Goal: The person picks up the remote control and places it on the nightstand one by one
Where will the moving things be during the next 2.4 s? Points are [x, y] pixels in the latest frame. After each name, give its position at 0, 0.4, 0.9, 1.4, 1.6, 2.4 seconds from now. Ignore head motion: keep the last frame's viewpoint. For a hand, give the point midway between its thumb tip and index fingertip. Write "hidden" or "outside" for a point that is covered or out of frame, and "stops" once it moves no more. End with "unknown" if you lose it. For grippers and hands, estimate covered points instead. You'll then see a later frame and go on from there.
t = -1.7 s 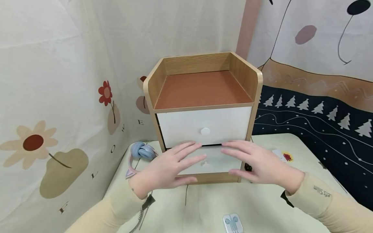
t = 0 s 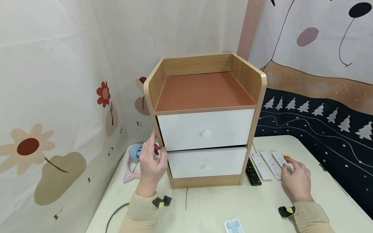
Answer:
white remote control: [282, 161] [282, 163] [283, 163] [284, 161] [284, 157] [283, 131]
right hand: [282, 163] [283, 167] [284, 171] [282, 167] [282, 163] [282, 138]

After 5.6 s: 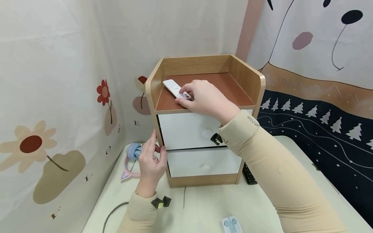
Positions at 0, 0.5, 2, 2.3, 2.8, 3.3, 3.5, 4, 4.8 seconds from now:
right hand: [174, 98] [172, 96] [216, 113] [248, 121] [264, 135] [267, 147] [269, 151] [268, 157] [269, 166]

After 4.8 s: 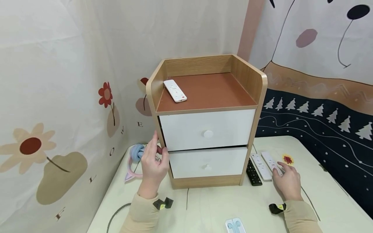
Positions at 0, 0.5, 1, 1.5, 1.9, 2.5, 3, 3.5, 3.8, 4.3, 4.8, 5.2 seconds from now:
white remote control: [272, 164] [272, 165] [274, 163] [272, 153] [272, 133] [281, 95] [266, 85] [223, 95] [215, 98] [205, 95] [197, 91] [193, 90]
right hand: [273, 167] [271, 170] [271, 169] [269, 159] [269, 140] [279, 104] [267, 99] [224, 106] [216, 106] [205, 102] [195, 99] [191, 98]

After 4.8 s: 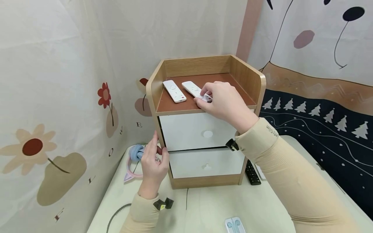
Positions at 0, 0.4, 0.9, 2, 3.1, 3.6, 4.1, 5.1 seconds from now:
white remote control: [196, 91] [193, 90] [189, 90] [186, 88] stops
right hand: [195, 99] [191, 98] [189, 96] [184, 94] [204, 100] [228, 112] [257, 121] [261, 147]

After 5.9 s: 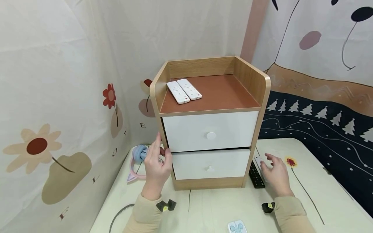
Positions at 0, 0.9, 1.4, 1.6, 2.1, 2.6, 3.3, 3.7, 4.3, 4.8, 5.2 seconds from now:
white remote control: [260, 164] [263, 167] [263, 167] [263, 167] [265, 164] [268, 142] [282, 110] [287, 93] [262, 83] [230, 85] [222, 90]
right hand: [260, 158] [258, 167] [258, 169] [258, 169] [260, 167] [263, 144] [276, 112] [283, 98] [259, 90] [227, 92] [220, 94]

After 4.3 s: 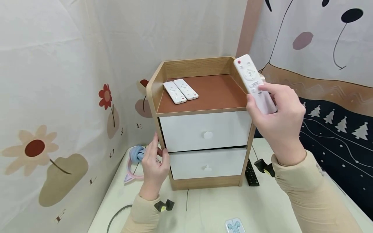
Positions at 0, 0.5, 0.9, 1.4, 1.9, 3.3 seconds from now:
white remote control: [255, 85] [224, 87] [217, 91] [209, 92] [204, 89] [200, 87]
right hand: [253, 91] [222, 93] [216, 94] [210, 95] [204, 93] [201, 86]

